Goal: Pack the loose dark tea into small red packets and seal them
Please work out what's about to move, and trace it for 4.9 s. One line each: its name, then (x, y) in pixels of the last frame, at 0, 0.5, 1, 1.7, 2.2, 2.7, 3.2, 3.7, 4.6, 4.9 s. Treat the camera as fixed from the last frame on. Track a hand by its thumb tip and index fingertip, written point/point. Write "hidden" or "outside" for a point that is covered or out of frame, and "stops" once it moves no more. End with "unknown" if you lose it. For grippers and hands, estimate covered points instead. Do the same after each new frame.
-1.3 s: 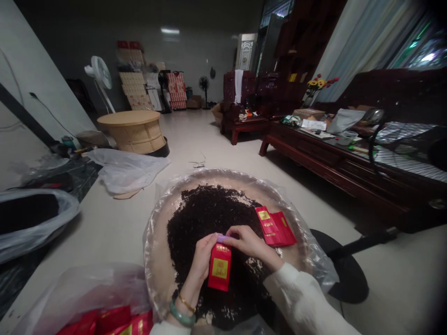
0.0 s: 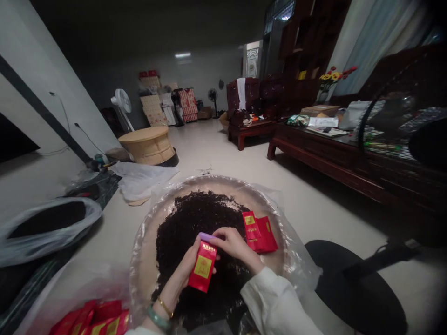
red tea packet with gold label: (203, 267) (201, 266) (200, 270) (174, 265) hidden hidden hidden hidden hidden hidden
red tea packet with gold label: (251, 225) (251, 225) (251, 225) (245, 218) (246, 220) (207, 240) (189, 248) (192, 254) (184, 283) (196, 270)
purple heat sealer: (216, 240) (237, 229) (237, 247) stops
left hand: (201, 233)/(215, 250) (202, 239)/(208, 247) (202, 244)/(201, 249) (167, 252)/(176, 248) (106, 263)/(119, 261) (199, 244)/(205, 243) (187, 245)/(194, 250) (188, 252)/(196, 254) (192, 263)/(195, 268) (192, 262)/(196, 266)
right hand: (210, 238)/(209, 240) (230, 226)/(231, 224) (248, 226)/(247, 223) (235, 220)/(235, 219) (248, 231)/(249, 224) (206, 235)/(202, 228) (198, 239)/(190, 225) (199, 243)/(194, 235) (196, 273)/(187, 279) (187, 283)/(193, 286)

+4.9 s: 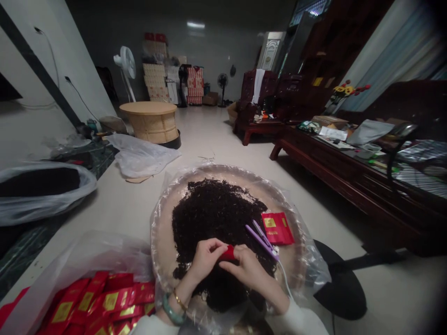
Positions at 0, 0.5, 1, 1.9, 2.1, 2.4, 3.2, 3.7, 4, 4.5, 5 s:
red tea packet with gold label: (227, 253) (222, 258) (227, 257) (199, 234) (200, 234) (201, 235) (197, 232) (191, 232) (189, 229) stops
left hand: (227, 246)/(229, 250) (225, 244)/(228, 249) (231, 272)/(231, 239) (201, 240)/(196, 227) (201, 239)/(198, 227) (202, 239)/(198, 227) (200, 237)/(195, 225) (194, 235)/(188, 225) (193, 233)/(186, 223) (189, 234)/(182, 224) unknown
right hand: (221, 264)/(226, 267) (221, 255)/(221, 265) (229, 245)/(221, 261) (237, 205)/(234, 207) (238, 206)/(236, 207) (237, 208)/(236, 208) (220, 220)/(215, 211) (232, 243)/(225, 223) (216, 271)/(205, 261) (209, 223)/(205, 210) (195, 233)/(191, 225)

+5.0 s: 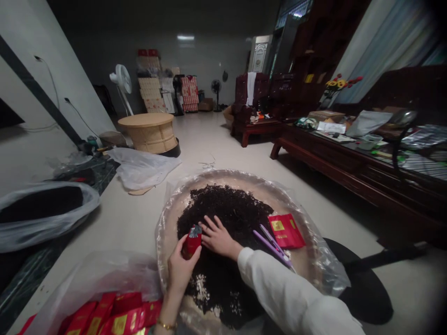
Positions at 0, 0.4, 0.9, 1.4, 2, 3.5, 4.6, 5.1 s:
red tea packet with gold label: (195, 240) (198, 239) (200, 239) (200, 238) (201, 238) (222, 231) (199, 239) (178, 239)
right hand: (202, 244)/(197, 236) (223, 231)/(227, 203) (216, 224)/(217, 221) (222, 224)/(225, 205) (218, 250)/(214, 239) (245, 201)/(225, 199) (218, 237)/(213, 234) unknown

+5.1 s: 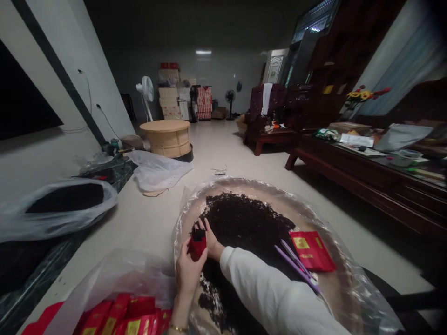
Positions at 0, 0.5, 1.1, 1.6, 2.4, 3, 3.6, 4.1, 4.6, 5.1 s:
red tea packet with gold label: (198, 246) (215, 247) (228, 248) (230, 248) (245, 249) (246, 246) (245, 258) (251, 257) (259, 275) (257, 268)
pile of loose dark tea: (243, 259) (242, 258) (248, 261) (248, 260) (254, 258) stops
left hand: (204, 247)/(193, 238) (221, 249)/(210, 236) (234, 250)/(222, 235) (236, 251)/(225, 236) (247, 254)/(241, 238) (249, 250)/(238, 235) (249, 256)/(237, 234) (259, 268)/(239, 236) (268, 288)/(261, 261) (265, 282)/(259, 262)

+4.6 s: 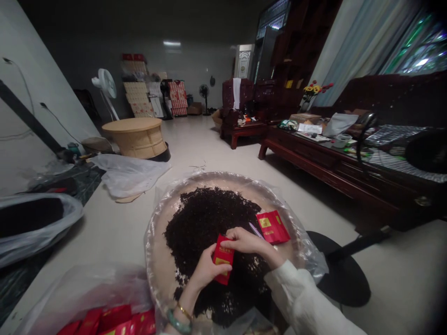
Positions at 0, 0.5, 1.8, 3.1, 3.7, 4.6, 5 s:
red tea packet with gold label: (223, 259) (221, 253) (221, 259) (222, 270) (222, 269) (219, 259) (216, 259)
purple heat sealer: (258, 234) (258, 234) (258, 239) (233, 246) (233, 249) (232, 239) (244, 226)
left hand: (231, 268)/(227, 246) (229, 264)/(225, 247) (229, 257)/(226, 250) (220, 247)/(227, 253) (221, 246)/(223, 241) (219, 231)/(222, 231) (218, 234)/(221, 237)
right hand: (220, 243)/(231, 251) (219, 234)/(218, 234) (257, 244)/(254, 230) (230, 249)/(225, 243) (230, 253)/(224, 247) (227, 241)/(222, 236) (242, 230)/(240, 223)

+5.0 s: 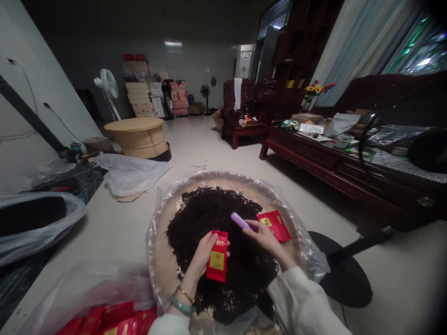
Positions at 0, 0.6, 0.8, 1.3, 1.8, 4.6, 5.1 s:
red tea packet with gold label: (217, 257) (223, 262) (227, 245) hidden hidden hidden hidden
purple heat sealer: (245, 225) (262, 241) (262, 241) (262, 241) (262, 241) (262, 241) hidden
left hand: (219, 233)/(222, 236) (222, 236)/(224, 245) (211, 233)/(218, 237) (200, 253)/(194, 236) (212, 255)/(208, 229) (194, 190)/(196, 189) unknown
right hand: (243, 229)/(241, 222) (223, 237)/(227, 244) (238, 224)/(239, 231) (233, 244)/(232, 228) (229, 250)/(227, 221) (233, 188)/(230, 186) unknown

